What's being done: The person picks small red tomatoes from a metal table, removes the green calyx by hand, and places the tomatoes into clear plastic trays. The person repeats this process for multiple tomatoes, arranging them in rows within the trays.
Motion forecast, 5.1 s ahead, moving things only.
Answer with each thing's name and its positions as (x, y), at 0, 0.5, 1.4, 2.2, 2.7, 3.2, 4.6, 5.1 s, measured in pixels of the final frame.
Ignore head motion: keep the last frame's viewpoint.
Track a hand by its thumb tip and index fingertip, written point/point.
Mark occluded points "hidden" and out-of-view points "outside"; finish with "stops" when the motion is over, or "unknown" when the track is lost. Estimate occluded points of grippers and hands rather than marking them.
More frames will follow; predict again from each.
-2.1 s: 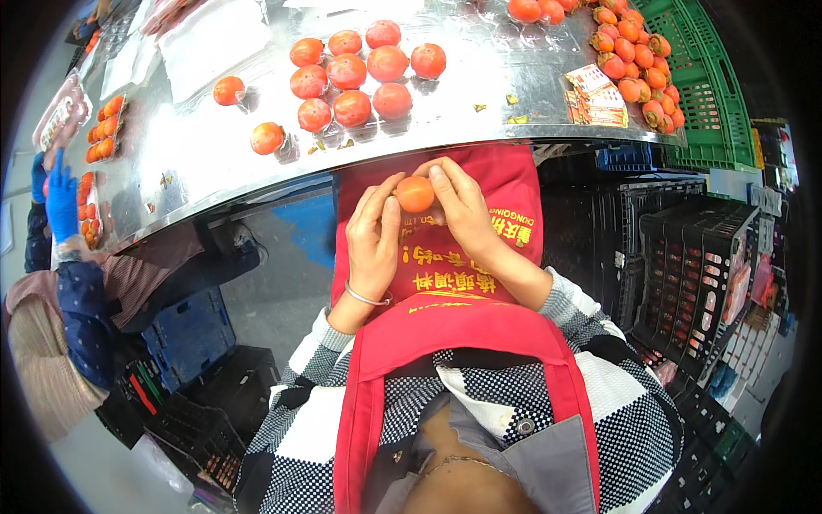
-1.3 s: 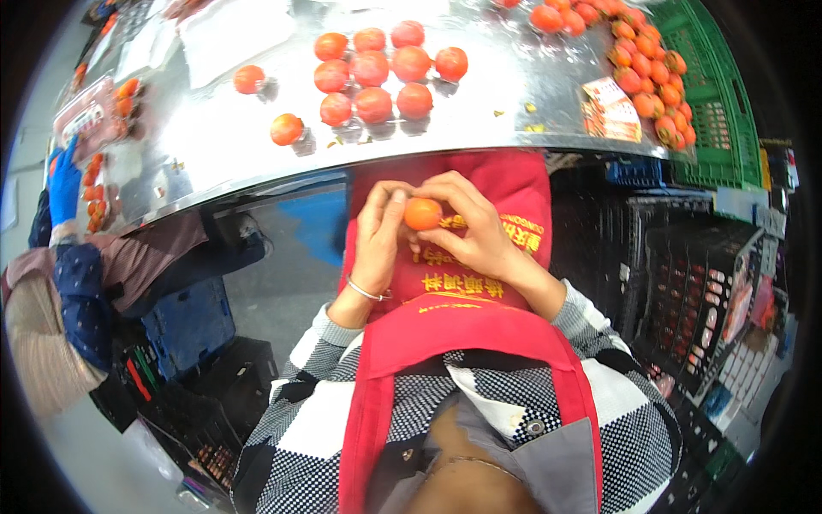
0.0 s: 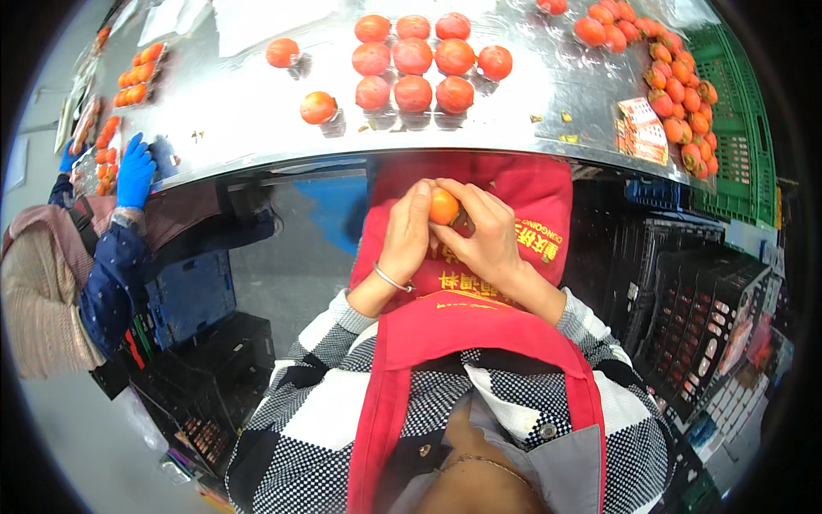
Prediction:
orange-red tomato: (442, 206) (437, 202) (440, 205) (603, 3) (569, 12) (578, 9) stops
red tomato: (495, 62) (495, 62) (495, 62) (495, 62) (495, 62) (494, 64) (440, 213) (439, 212)
left hand: (422, 185)/(442, 192) (451, 216)/(446, 191) (455, 224)/(443, 191) (455, 218)/(449, 216) (455, 216)/(451, 215) (452, 213)/(450, 213) (427, 187)/(441, 205) (431, 185)/(447, 206)
right hand: (437, 224)/(443, 182) (460, 210)/(442, 183) (450, 207)/(441, 185) (591, 5)/outside (570, 10)/outside (482, 88)/(483, 49) (444, 229)/(438, 195) (446, 225)/(438, 197)

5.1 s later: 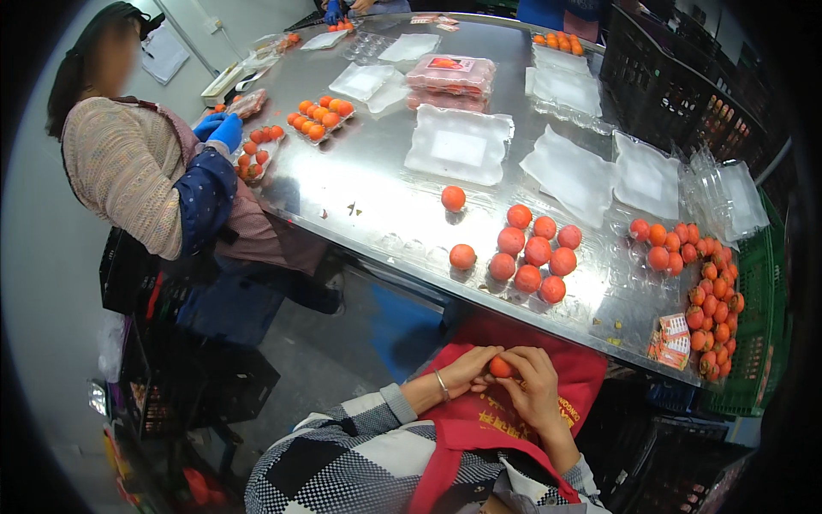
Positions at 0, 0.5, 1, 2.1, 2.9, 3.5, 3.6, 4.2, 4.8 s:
red tomato: (501, 366) (507, 363) (498, 365) (506, 356) (514, 354) (502, 343) (471, 297) (443, 218) (444, 219)
left hand: (500, 345)/(504, 365) (502, 343)/(504, 362) (492, 342)/(497, 352) (489, 343)/(496, 346) (497, 361)/(499, 349) (504, 361)/(504, 327) (473, 311)/(464, 278) (439, 226)/(441, 199) (477, 300)/(481, 285)
right hand: (500, 378)/(506, 355) (499, 376)/(513, 353) (489, 378)/(503, 352) (497, 370)/(513, 344) (500, 370)/(511, 340) (506, 363)/(520, 342) (510, 362)/(521, 343) (539, 334)/(545, 324) (544, 308)/(556, 278)

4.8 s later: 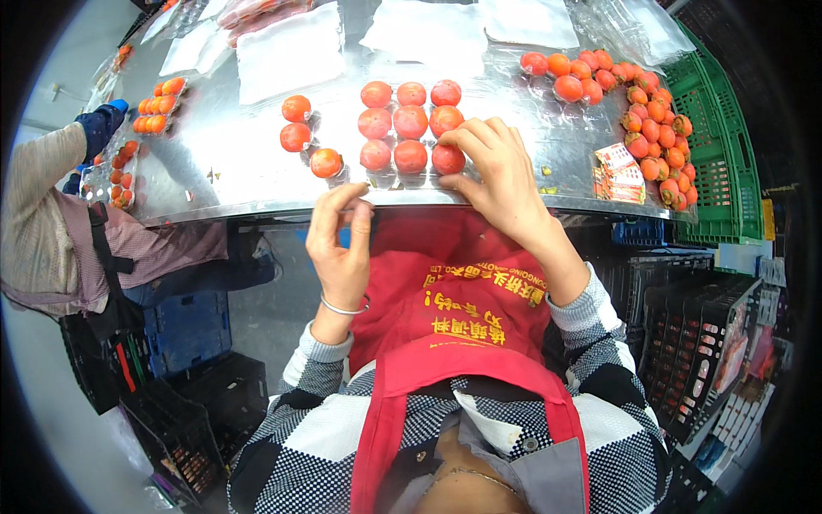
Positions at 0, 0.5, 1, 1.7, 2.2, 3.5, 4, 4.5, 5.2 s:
red tomato: (448, 158) (453, 209) (437, 246) (436, 242) (428, 251) (617, 150) (623, 75) (624, 95) (624, 95)
pinkish-red tomato: (446, 94) (446, 94) (446, 94) (446, 94) (446, 94) (446, 94) (446, 94) (444, 94) (445, 228)
left hand: (365, 204)/(362, 187) (405, 225)/(420, 213) (427, 238)/(431, 226) (417, 241)/(425, 229) (417, 241)/(421, 232) (392, 233)/(399, 223) (400, 235)/(404, 226) (410, 231)/(414, 225) (398, 224)/(427, 217)
right hand: (449, 182)/(447, 143) (462, 224)/(455, 187) (441, 257)/(435, 231) (436, 251)/(436, 230) (431, 267)/(430, 232) (579, 164)/(605, 147) (605, 79)/(613, 66) (439, 97)/(444, 81) (448, 244)/(443, 208)

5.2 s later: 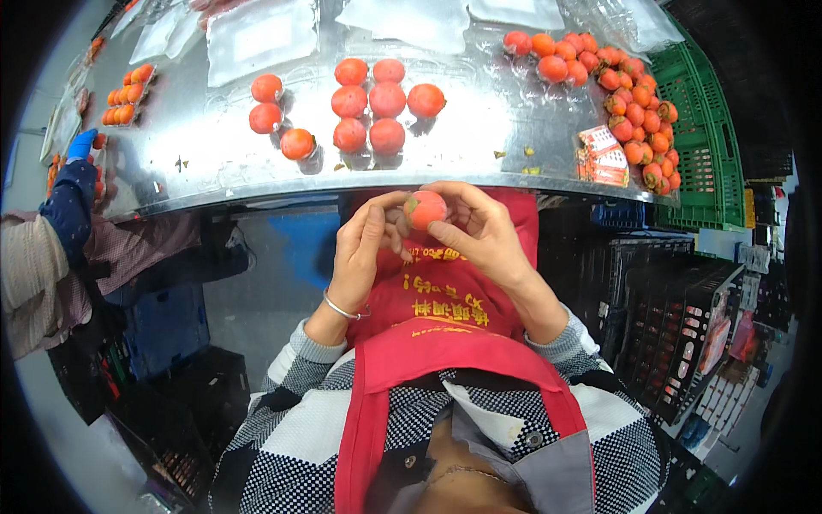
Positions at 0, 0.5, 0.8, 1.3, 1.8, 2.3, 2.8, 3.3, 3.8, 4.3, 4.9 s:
pinkish-red tomato: (425, 209) (412, 228) (414, 227) (406, 225) (409, 224) (407, 228) (435, 226) (642, 177) stops
red tomato: (425, 100) (425, 100) (425, 100) (425, 100) (425, 100) (425, 100) (425, 100) (425, 100) (426, 100) (443, 186) (422, 232)
left hand: (375, 206)/(405, 199) (396, 218)/(404, 206) (391, 219)/(403, 208) (392, 218)/(399, 208) (393, 224)/(386, 215) (396, 220)/(388, 214) (393, 222)/(392, 202) (338, 210)/(333, 195) (334, 214)/(369, 231) (376, 217)/(388, 212) (412, 230)/(415, 209)
right hand: (428, 227)/(421, 189) (412, 245)/(416, 210) (413, 241)/(411, 211) (405, 244)/(407, 214) (407, 238)/(407, 209) (410, 245)/(415, 211) (435, 240)/(449, 202) (634, 177)/(656, 171) (431, 125)/(431, 83) (439, 212)/(446, 161) (421, 247)/(422, 213)

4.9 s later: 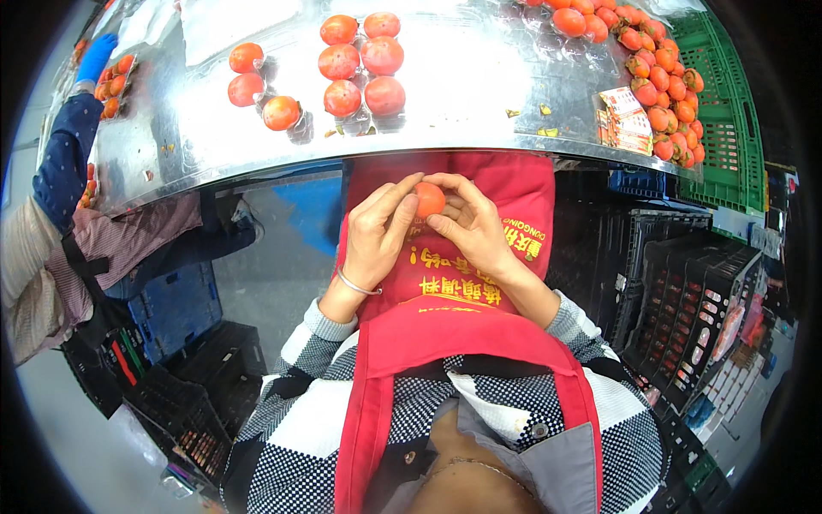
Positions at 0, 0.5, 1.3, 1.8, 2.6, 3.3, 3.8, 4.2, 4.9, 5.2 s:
red tomato: (428, 199) (427, 196) (427, 207) (426, 209) (415, 197) (312, 161) (210, 143) (202, 137) (218, 85) (229, 93)
left hand: (416, 197)/(420, 174) (415, 201)/(418, 174) (421, 212)/(426, 183) (427, 214)/(427, 190) (394, 189)/(399, 192) (330, 179)/(297, 141) (177, 160)/(211, 129) (177, 152)/(192, 126) (226, 97)/(214, 67) (229, 110)/(217, 79)
right hand: (427, 216)/(427, 178) (445, 198)/(420, 181) (445, 183)/(417, 205) (439, 186)/(413, 219) (409, 214)/(411, 193) (416, 223)/(418, 180) (418, 223)/(414, 189) (419, 223)/(414, 194) (416, 223)/(411, 203) (421, 191)/(415, 180)

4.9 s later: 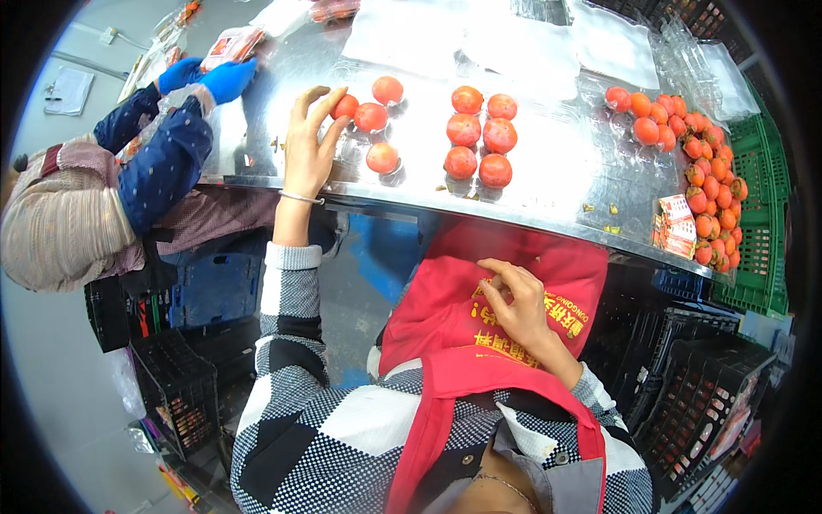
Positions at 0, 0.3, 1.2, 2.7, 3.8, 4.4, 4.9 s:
red tomato: (343, 108) (352, 119) (354, 126) stops
red tomato: (495, 171) (495, 171) (511, 170) (494, 260) (490, 263) (359, 162) (384, 159)
left hand: (347, 121)/(343, 90) (347, 134)/(344, 101) (458, 215)/(462, 194) (480, 256)/(473, 245) (480, 268)/(480, 244) (368, 179)/(346, 146) (379, 175)/(384, 148)
right hand: (483, 283)/(485, 265) (500, 257)/(499, 247) (510, 184)/(510, 149) (482, 274)/(496, 245) (474, 274)/(500, 248) (479, 272)/(491, 250) (513, 193)/(516, 161)

